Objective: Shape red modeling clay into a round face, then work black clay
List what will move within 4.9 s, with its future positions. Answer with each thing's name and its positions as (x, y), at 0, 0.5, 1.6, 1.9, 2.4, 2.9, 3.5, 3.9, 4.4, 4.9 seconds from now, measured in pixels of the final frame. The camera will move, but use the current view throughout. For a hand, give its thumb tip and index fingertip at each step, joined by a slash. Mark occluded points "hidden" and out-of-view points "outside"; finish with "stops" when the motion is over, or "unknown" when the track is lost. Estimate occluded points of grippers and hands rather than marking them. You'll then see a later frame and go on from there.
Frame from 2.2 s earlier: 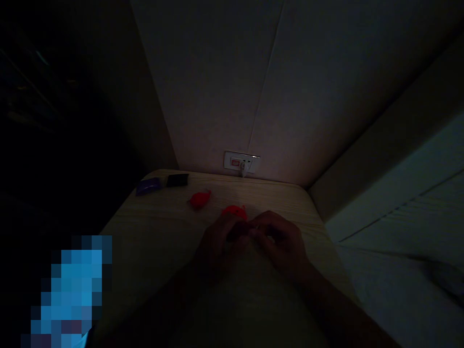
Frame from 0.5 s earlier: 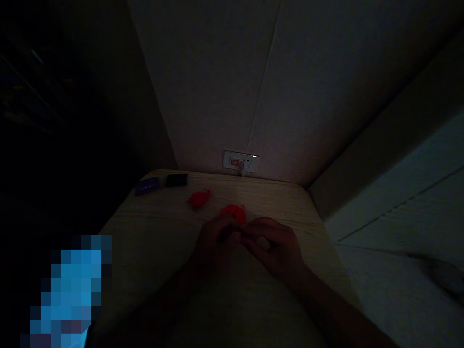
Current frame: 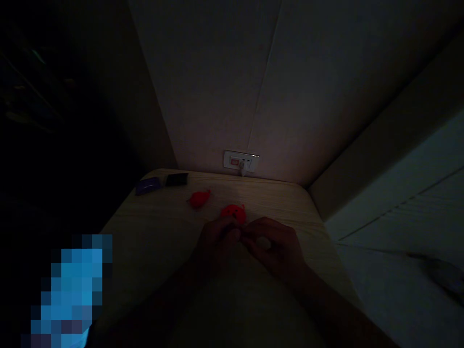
dark brown clay lump: (228, 231) (228, 231) (210, 223) (212, 224) (220, 226) (220, 231) (214, 231) (210, 231) (212, 206) (205, 222)
small dark clay piece: hidden hidden (252, 221) (250, 221) (250, 221) (249, 221) (244, 225) (186, 189) (179, 187) (196, 192)
left hand: (240, 230)/(243, 236) (240, 232)/(238, 238) (223, 221)/(224, 227) (225, 219)/(222, 225) (222, 223)/(222, 221) (229, 221)/(229, 221) (239, 224)/(242, 222) (183, 190)/(182, 189) (177, 189)/(175, 189) (191, 192)/(188, 190)
right hand: (243, 241)/(240, 232) (246, 240)/(242, 237) (256, 223)/(253, 220) (260, 216)/(252, 213) (257, 214)/(251, 224) (251, 219)/(249, 225) (255, 227)/(250, 220) (213, 247)/(211, 227) (220, 210)/(216, 205) (210, 217)/(204, 205)

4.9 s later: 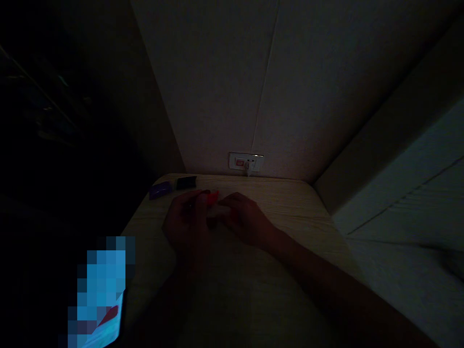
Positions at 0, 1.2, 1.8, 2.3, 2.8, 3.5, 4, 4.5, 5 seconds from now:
dark brown clay lump: (216, 220) (202, 227) stops
small dark clay piece: (207, 192) (257, 213) stops
left hand: (202, 193)/(200, 191) (256, 214)/(257, 216) (257, 215)/(257, 216) (259, 215)/(257, 214) (258, 217)/(257, 214) (258, 215)/(257, 215) (259, 216)/(254, 204) (259, 216)/(255, 211) (258, 214)/(256, 214)
right hand: (221, 216)/(214, 205) (260, 217)/(257, 213) (258, 220)/(258, 217) (260, 219)/(257, 216) (260, 220)/(261, 217) (260, 219)/(259, 217) (260, 219)/(261, 218) (259, 221)/(263, 216) (259, 218)/(259, 216)

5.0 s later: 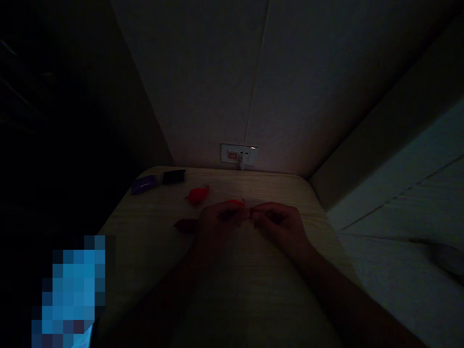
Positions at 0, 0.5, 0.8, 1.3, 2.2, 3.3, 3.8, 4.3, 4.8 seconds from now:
right hand: (250, 216)/(250, 214) (249, 219)/(251, 211) (250, 219)/(252, 210) (252, 217)/(254, 211) (250, 220)/(251, 215) (259, 208)/(255, 222) (259, 208)/(255, 221) (251, 218)/(253, 216) (251, 221)/(255, 220)

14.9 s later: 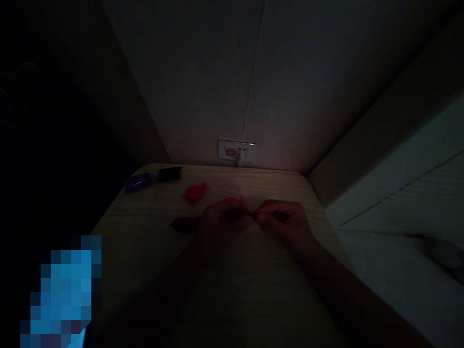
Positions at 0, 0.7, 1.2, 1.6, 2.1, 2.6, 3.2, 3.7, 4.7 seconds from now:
right hand: (254, 218)/(255, 219) (251, 218)/(251, 217) (250, 218)/(252, 220) (252, 215)/(250, 210) (252, 219)/(249, 216) (250, 221)/(250, 213) (253, 216)/(254, 213) (256, 219)/(254, 216) (251, 222)/(252, 218)

